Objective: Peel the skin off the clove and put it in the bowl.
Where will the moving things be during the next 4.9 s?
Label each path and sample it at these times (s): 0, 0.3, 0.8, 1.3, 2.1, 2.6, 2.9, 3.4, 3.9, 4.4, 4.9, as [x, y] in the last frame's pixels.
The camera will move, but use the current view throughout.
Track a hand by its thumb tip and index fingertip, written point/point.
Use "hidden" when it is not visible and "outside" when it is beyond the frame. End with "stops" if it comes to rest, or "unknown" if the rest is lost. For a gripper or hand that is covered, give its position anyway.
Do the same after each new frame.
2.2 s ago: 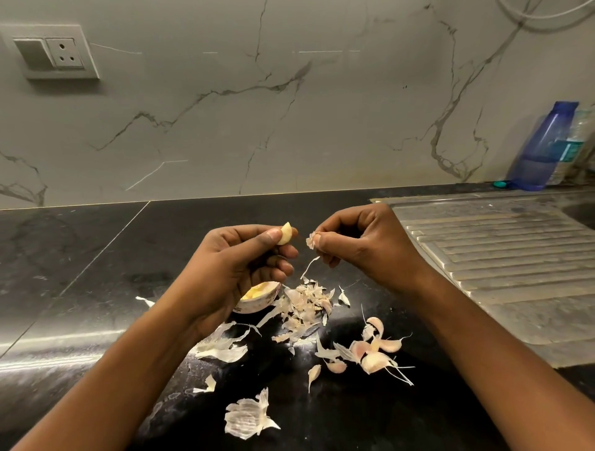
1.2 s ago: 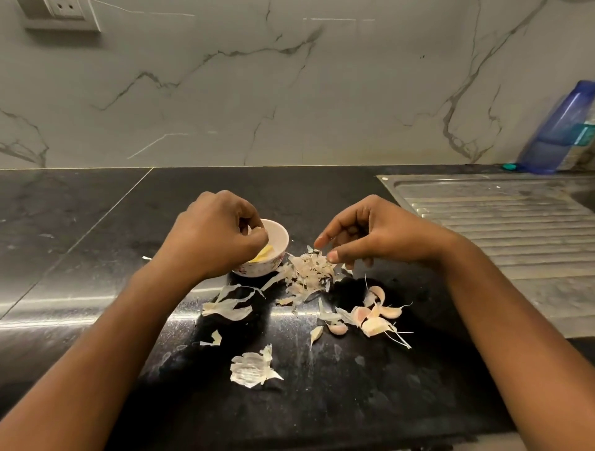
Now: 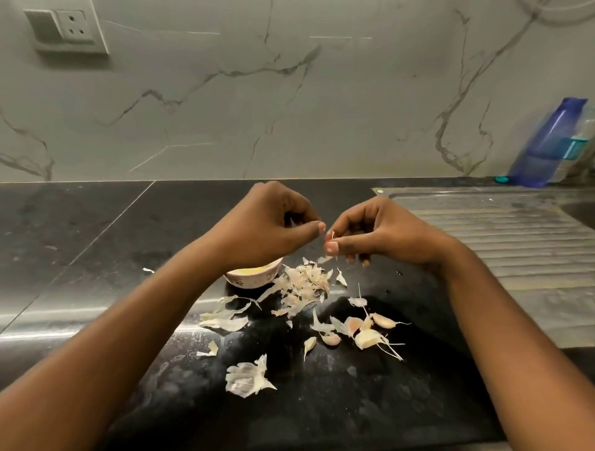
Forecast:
slender garlic clove: [331, 241] [312, 226] [307, 225] [305, 232] [303, 230] [307, 222] [306, 221] [309, 224] [309, 225] [304, 219] [301, 221]
left hand: [323, 224]/[321, 230] [307, 206]/[307, 215] [302, 234]/[304, 220] [303, 233]/[305, 223] [300, 232]/[303, 221] [301, 227]/[303, 216] [298, 228]/[301, 217] [301, 232]/[304, 222] [299, 231]/[304, 222] [295, 224]/[303, 215] [299, 231]/[299, 217]
right hand: [332, 248]/[330, 245] [326, 230]/[319, 221] [317, 229]/[312, 221] [310, 233]/[305, 228] [307, 225]/[303, 229] [317, 219]/[310, 220] [315, 227]/[309, 219] stops

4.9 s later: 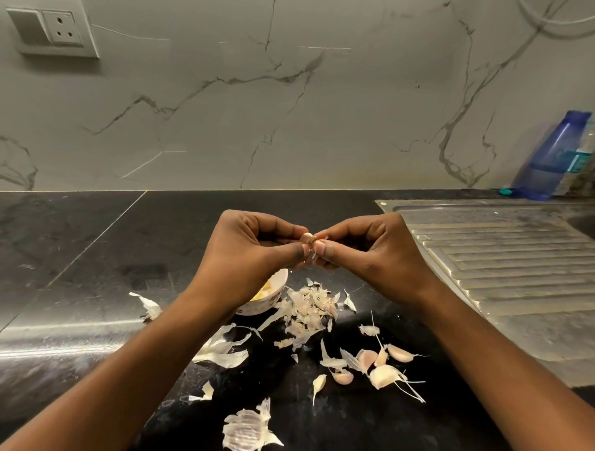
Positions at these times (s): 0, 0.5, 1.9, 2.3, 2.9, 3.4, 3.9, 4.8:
left hand: [306, 252]/[305, 235] [305, 253]/[307, 236] [309, 260]/[314, 249] [303, 255]/[309, 239] [306, 260]/[310, 243] [305, 259]/[309, 245] [306, 261]/[310, 247] [306, 262]/[311, 250]
right hand: [321, 248]/[317, 238] [325, 240]/[323, 239] [327, 245]/[324, 248] [328, 249]/[327, 245] [321, 251]/[316, 250] [322, 252]/[317, 249] [323, 250]/[318, 250] [326, 246]/[323, 244]

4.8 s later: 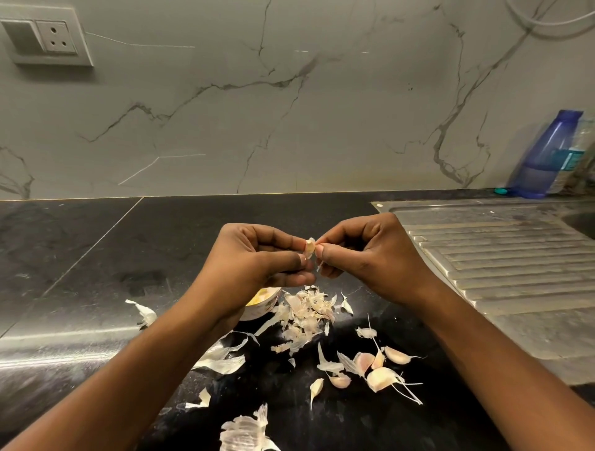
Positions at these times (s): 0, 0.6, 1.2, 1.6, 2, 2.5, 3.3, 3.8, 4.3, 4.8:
left hand: [301, 266]/[306, 254] [304, 257]/[305, 245] [303, 257]/[312, 251] [296, 256]/[307, 245] [293, 257]/[304, 248] [308, 259]/[309, 244] [304, 263]/[310, 248] [303, 261]/[311, 248] [306, 263]/[313, 250] [308, 256]/[316, 241]
right hand: [321, 250]/[319, 247] [320, 250]/[318, 247] [327, 242]/[326, 243] [338, 250]/[319, 249] [325, 255]/[319, 248] [324, 254]/[319, 248] [328, 250]/[319, 250] [328, 246]/[319, 251] [328, 248]/[322, 252] [329, 240]/[325, 242]

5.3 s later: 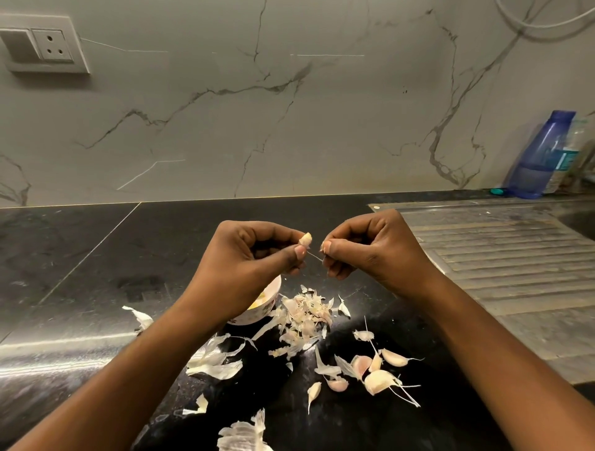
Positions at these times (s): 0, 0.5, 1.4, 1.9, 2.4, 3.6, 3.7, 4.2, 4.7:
slender garlic clove: [305, 241] [309, 251] [309, 243] [308, 244] [308, 243] [310, 249] [311, 248] [309, 249] [297, 231]
left hand: [300, 254]/[304, 238] [306, 265]/[305, 246] [298, 255]/[301, 243] [298, 256]/[301, 246] [297, 255]/[303, 247] [303, 249]/[305, 251] [300, 251]/[306, 250] [300, 248]/[306, 249] [288, 234]/[301, 231]
right hand: [328, 245]/[326, 250] [321, 255]/[313, 252] [324, 248]/[313, 239] [319, 250]/[311, 243] [323, 250]/[312, 244] [316, 250]/[317, 251] [317, 250]/[317, 250] [317, 249]/[314, 249] [326, 244]/[326, 242]

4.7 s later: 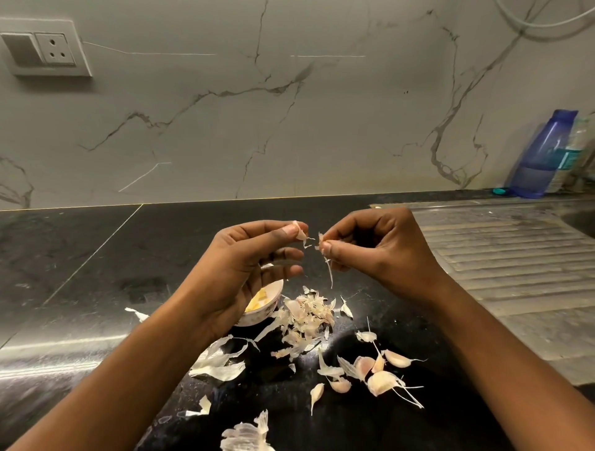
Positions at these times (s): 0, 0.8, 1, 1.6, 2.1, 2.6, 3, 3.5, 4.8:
slender garlic clove: [299, 232] [308, 249] [308, 249] [310, 246] [308, 244] [306, 242] [307, 245] [282, 251] hidden
left hand: [290, 235]/[303, 232] [300, 257]/[306, 249] [299, 259]/[306, 251] [301, 253]/[308, 246] [296, 250]/[307, 242] [294, 250]/[303, 234] [298, 253]/[304, 237] [287, 250]/[296, 234] [322, 330]/[320, 324]
right hand: [328, 245]/[327, 243] [318, 256]/[313, 252] [318, 255]/[313, 254] [317, 250]/[315, 251] [322, 245]/[317, 247] [324, 249]/[318, 244] [321, 249]/[317, 248] [324, 237]/[313, 237] [324, 306]/[311, 290]

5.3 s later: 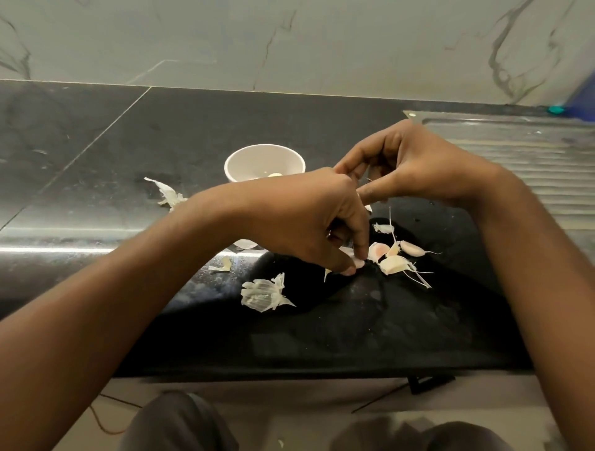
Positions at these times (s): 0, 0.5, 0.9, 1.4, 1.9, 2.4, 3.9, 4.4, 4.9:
small pinkish garlic clove: [357, 263] [367, 179] [346, 142] [345, 134] [344, 138] [342, 140] [332, 120] [342, 131] [342, 136]
left hand: [355, 270]/[365, 258] [365, 179]/[366, 175] [337, 140]/[343, 136] [334, 137]/[339, 138] [336, 141]/[338, 138] [337, 142]/[339, 139] [328, 131]/[332, 116] [335, 137]/[337, 126] [337, 140]/[339, 131]
right hand: [354, 201]/[338, 176] [364, 169]/[351, 157] [366, 143]/[358, 138] [359, 135]/[351, 130] [356, 137]/[348, 129] [353, 125]/[343, 135] [358, 134]/[352, 115] [353, 133]/[346, 127] [349, 133]/[346, 133]

